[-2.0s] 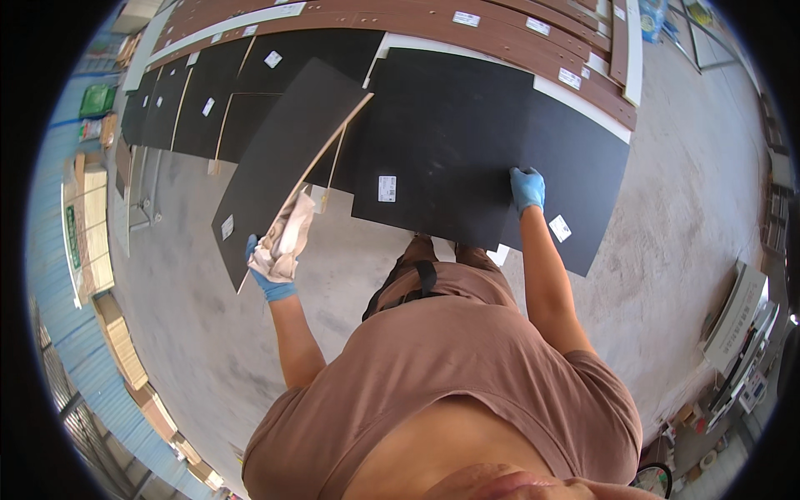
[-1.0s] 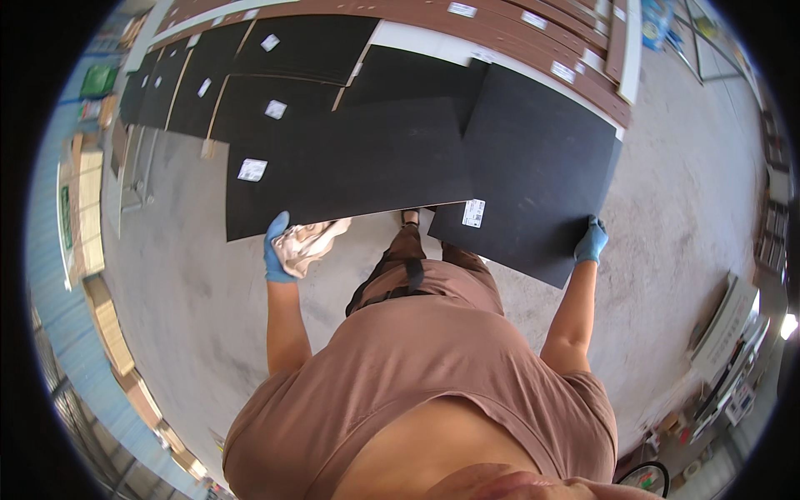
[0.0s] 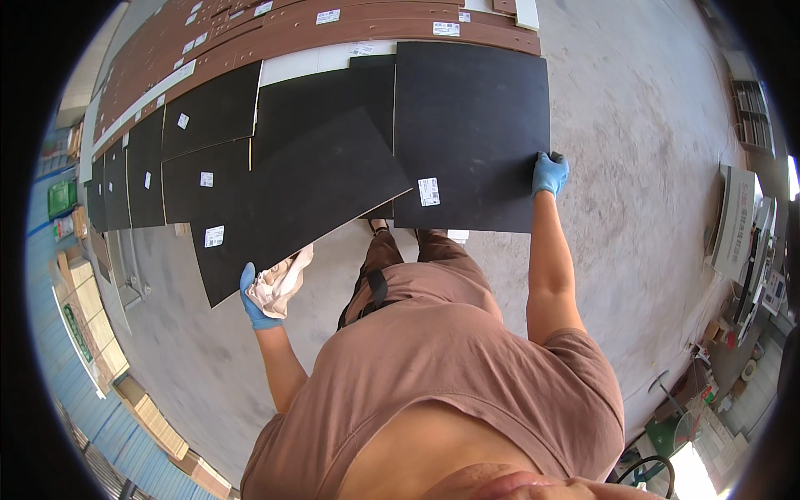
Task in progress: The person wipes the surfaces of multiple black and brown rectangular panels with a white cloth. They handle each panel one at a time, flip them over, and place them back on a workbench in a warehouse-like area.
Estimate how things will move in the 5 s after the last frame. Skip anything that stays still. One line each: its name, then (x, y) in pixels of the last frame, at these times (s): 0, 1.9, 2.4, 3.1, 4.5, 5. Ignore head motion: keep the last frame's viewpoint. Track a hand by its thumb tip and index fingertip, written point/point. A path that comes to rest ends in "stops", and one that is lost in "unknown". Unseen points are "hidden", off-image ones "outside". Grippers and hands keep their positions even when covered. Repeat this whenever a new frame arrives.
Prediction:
white cloth: (280, 284) (285, 284) (295, 286) (290, 286) (336, 289) (344, 275)
narrow black panel: (300, 200) (343, 185) (368, 195) (357, 195) (383, 194) (441, 113)
wide black panel: (472, 135) (527, 182) (533, 206) (533, 165) (472, 202) (472, 202)
left hand: (247, 264)/(282, 237) (270, 250)/(297, 234) (260, 253)/(308, 244) (257, 248)/(290, 240) (317, 252)/(324, 241) (320, 251)/(333, 245)
right hand: (541, 152)/(548, 154) (512, 277)/(548, 272) (537, 283)/(536, 276) (549, 266)/(571, 275) (515, 200)/(506, 205) (570, 147)/(560, 150)

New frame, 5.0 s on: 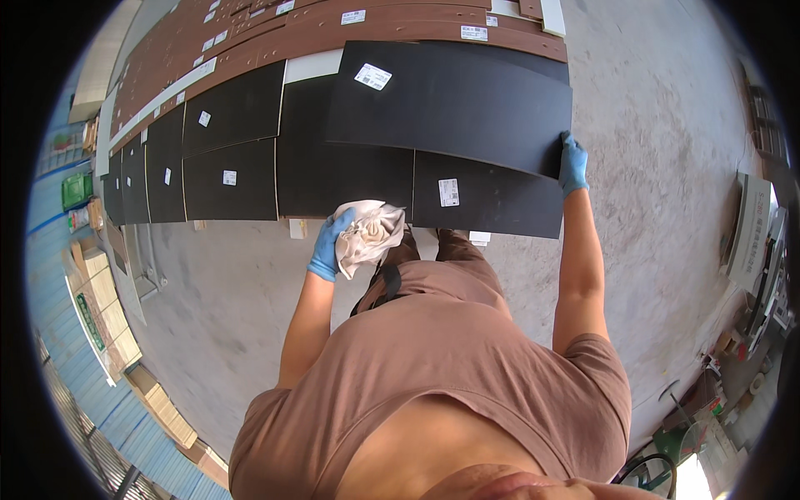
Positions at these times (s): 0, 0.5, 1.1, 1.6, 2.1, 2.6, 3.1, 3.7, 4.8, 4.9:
white cloth: (369, 234) (369, 234) (375, 231) (370, 237) (357, 247) (268, 256) (196, 285) (149, 282) (138, 272) (139, 270)
narrow black panel: (452, 105) (468, 89) (465, 90) (470, 85) (491, 76) (491, 76) hidden hidden hidden hidden
left hand: (349, 212)/(360, 209) (347, 212)/(360, 210) (354, 211)/(364, 208) (344, 223)/(357, 218) (341, 237)/(349, 229) (253, 257)/(258, 249) (190, 290)/(194, 285) (145, 283)/(147, 280) (135, 270)/(138, 269) (136, 268)/(139, 266)
right hand: (565, 130)/(558, 134) (553, 111)/(570, 109) (486, 134)/(491, 102) (485, 124)/(491, 97) (371, 245)/(351, 224) (269, 266)/(265, 244) (188, 288)/(191, 283) (145, 283)/(148, 279) (137, 223)/(142, 215) (136, 222)/(141, 212)

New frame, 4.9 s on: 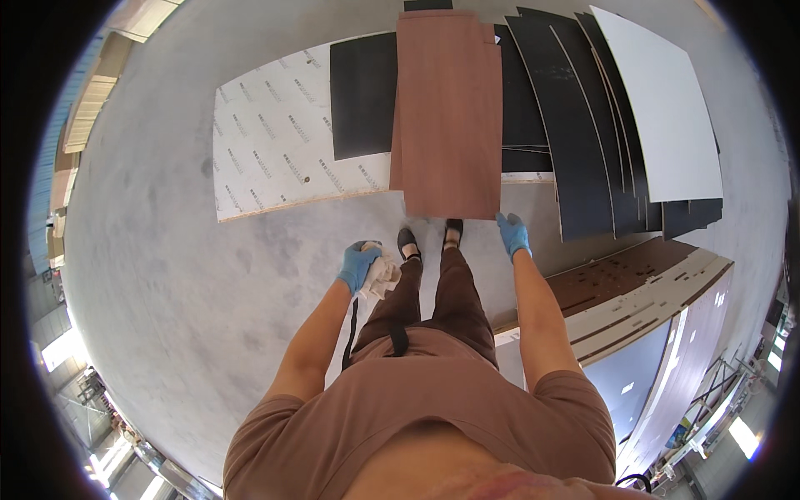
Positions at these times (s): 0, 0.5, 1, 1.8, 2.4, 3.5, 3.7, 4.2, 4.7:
white cloth: (380, 271) (406, 240) (367, 215) (300, 225) (286, 246) (413, 193) (409, 195) (406, 195) (403, 238)
stack of long brown-and-black panels: (448, 112) (446, 115) (418, 80) (351, 105) (364, 115) stops
small brown-and-black panel: hidden hidden hidden hidden hidden (496, 118) (498, 119) (494, 131) (498, 169)
small brown-and-black panel: hidden hidden (507, 85) (507, 85) (507, 85) (432, 111) (432, 111) (427, 115) (444, 162)
left hand: (378, 250)/(379, 244) (405, 218)/(393, 204) (363, 186)/(360, 180) (306, 188)/(312, 187) (287, 222)/(286, 225) (413, 187)/(408, 170) (407, 195)/(400, 175) (439, 196)/(429, 170) (434, 252)/(439, 227)
right hand: (496, 215)/(511, 214) (479, 197)/(485, 200) (401, 205)/(421, 200) (332, 223)/(340, 202) (485, 135)/(510, 124) (485, 158)/(503, 144) (476, 167)/(500, 156) (498, 160)/(526, 167) (497, 225)/(507, 229)

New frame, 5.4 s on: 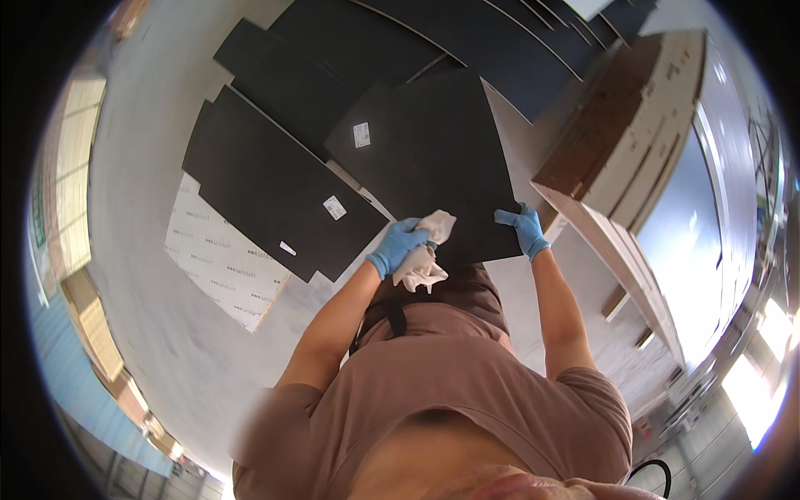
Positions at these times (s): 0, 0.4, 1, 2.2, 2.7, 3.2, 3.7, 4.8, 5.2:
white cloth: (425, 254) (453, 287) hidden (675, 331) (666, 340) (647, 325) (701, 358) (687, 394) (695, 391)
small brown-and-black panel: (460, 125) (619, 179) (619, 347) (695, 331) (693, 325) (688, 315) (702, 335) (684, 412) (703, 394)
small brown-and-black panel: (412, 175) (541, 208) (673, 268) (692, 332) (676, 303) (676, 292) stops
left hand: (429, 233)/(434, 230) (454, 260)/(461, 254) (623, 268)/(628, 268) (694, 318)/(695, 324) (674, 331)/(673, 335) (651, 323)/(650, 319) (705, 356)/(709, 347) (693, 392)/(692, 389) (709, 383)/(700, 387)
right hand: (497, 211)/(496, 204) (580, 296)/(582, 288) (625, 390)/(635, 389) (677, 359)/(683, 357) (671, 346)/(675, 342) (671, 341)/(666, 342) (691, 349)/(687, 345) (675, 433)/(674, 431) (693, 401)/(695, 401)

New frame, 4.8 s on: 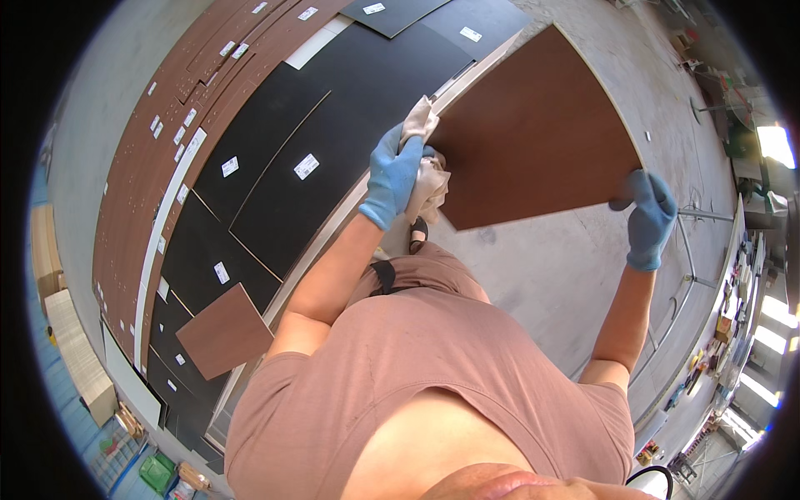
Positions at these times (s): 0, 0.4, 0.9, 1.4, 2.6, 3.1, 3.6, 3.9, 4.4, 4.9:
white cloth: (426, 169) (439, 99) (404, 127) (411, 109) (425, 89) (389, 79) (298, 189) (281, 234) (194, 200) (326, 273)
small brown-and-black panel: (531, 137) (471, 24) (443, 56) (463, 38) (465, 35) (460, 26) stops
left hand: (419, 134)/(423, 129) (391, 38)/(437, 62) (396, 95)/(396, 100) (413, 78)/(406, 88) (421, 68)/(414, 78) (362, 59)/(368, 67) (267, 199)/(264, 182) (251, 272)/(256, 254) (292, 291)/(300, 291) (298, 320)/(300, 313)
right hand: (634, 173)/(627, 173) (498, 80)/(494, 67) (450, 107)/(465, 88) (478, 61)/(504, 53) (482, 55)/(500, 45) (434, 52)/(433, 31) (302, 181)/(291, 187) (277, 227)/(270, 231) (186, 199)/(180, 196) (315, 284)/(320, 295)

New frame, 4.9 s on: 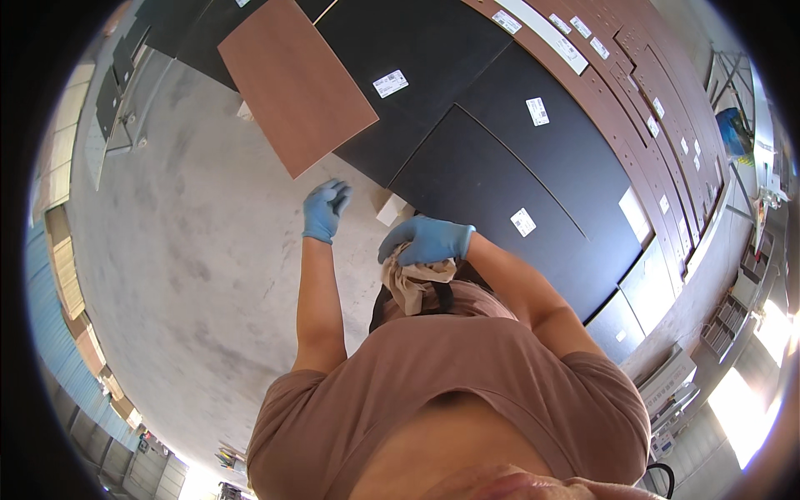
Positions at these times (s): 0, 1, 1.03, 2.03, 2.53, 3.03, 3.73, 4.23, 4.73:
white cloth: (416, 275) (521, 301) (534, 309) (581, 354) (524, 343) (522, 323) stops
small brown-and-black panel: (298, 82) (576, 125) (597, 144) (621, 270) (587, 267) (588, 256) (579, 248) stops
left hand: (328, 182)/(336, 176) (497, 239)/(497, 203) (519, 249)/(520, 213) (613, 278)/(617, 266) (577, 261)/(577, 256) (582, 261)/(580, 240) (552, 268)/(577, 250) (554, 270)/(576, 249) (559, 265)/(581, 243)
right hand: (402, 261)/(386, 259) (538, 276)/(540, 255) (553, 286)/(557, 267) (567, 353)/(576, 350) (546, 332)/(539, 337) (543, 314)/(535, 322) (544, 311)/(534, 318) (544, 312)/(536, 321) (539, 311)/(531, 315)

